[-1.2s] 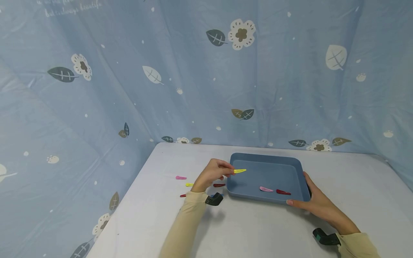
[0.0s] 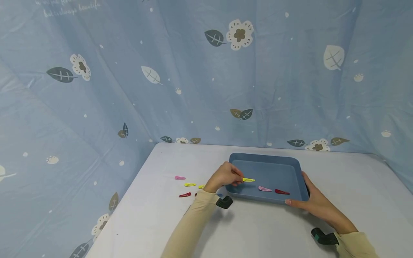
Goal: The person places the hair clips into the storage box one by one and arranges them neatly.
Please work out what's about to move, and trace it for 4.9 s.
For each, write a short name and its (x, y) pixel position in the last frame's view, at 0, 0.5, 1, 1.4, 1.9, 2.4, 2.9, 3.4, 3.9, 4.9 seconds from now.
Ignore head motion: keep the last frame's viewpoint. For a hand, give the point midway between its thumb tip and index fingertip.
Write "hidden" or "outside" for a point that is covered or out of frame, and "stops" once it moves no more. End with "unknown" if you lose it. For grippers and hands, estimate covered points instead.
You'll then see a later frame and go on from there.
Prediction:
left hand: (243, 180) (244, 184) (243, 185) (243, 186) (243, 186) (243, 183) (238, 171) (217, 161) (192, 155) (169, 165)

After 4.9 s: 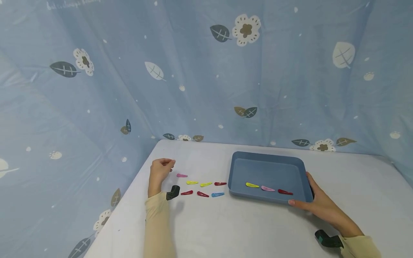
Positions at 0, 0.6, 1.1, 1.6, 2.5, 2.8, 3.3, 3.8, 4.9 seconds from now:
pink hair clip: (182, 176) (182, 176) (182, 175) (183, 176) (186, 173) (189, 171) (195, 167) (204, 166) (239, 165)
left hand: (171, 162) (172, 173) (175, 176) (176, 177) (180, 173) (183, 170) (189, 167) (198, 165) (232, 166)

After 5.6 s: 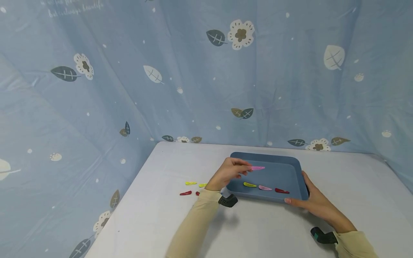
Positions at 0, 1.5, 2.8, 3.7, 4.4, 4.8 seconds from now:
pink hair clip: (257, 168) (281, 175) (283, 182) stops
left hand: (251, 168) (276, 176) (279, 182) stops

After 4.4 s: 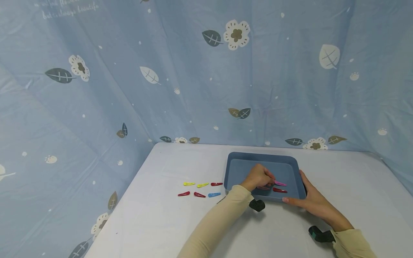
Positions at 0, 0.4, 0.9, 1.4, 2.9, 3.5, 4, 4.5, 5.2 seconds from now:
left hand: (275, 183) (275, 183) (275, 181) (270, 170) (213, 171) (210, 180) (209, 183) stops

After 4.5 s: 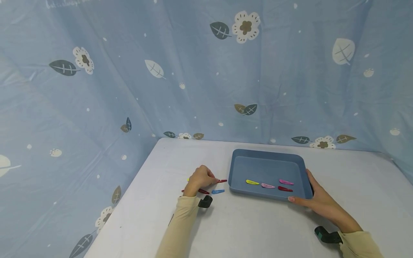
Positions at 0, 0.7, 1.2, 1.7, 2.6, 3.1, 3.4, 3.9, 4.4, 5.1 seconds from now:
red hair clip: (221, 181) (221, 180) (219, 177) (218, 175) (219, 172) (224, 172) (230, 171) (237, 168) (246, 167) (256, 167)
left hand: (215, 182) (215, 182) (213, 178) (214, 175) (215, 171) (219, 170) (225, 169) (233, 167) (241, 166) (250, 166)

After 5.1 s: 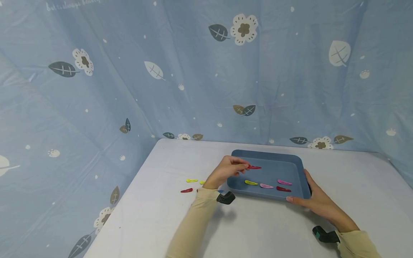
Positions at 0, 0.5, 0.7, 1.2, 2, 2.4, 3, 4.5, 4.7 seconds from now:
red hair clip: (254, 168) (259, 168) (261, 169) (265, 170) (267, 173) (268, 174) (267, 176) stops
left hand: (249, 166) (253, 168) (256, 169) (259, 170) (262, 173) (262, 174) stops

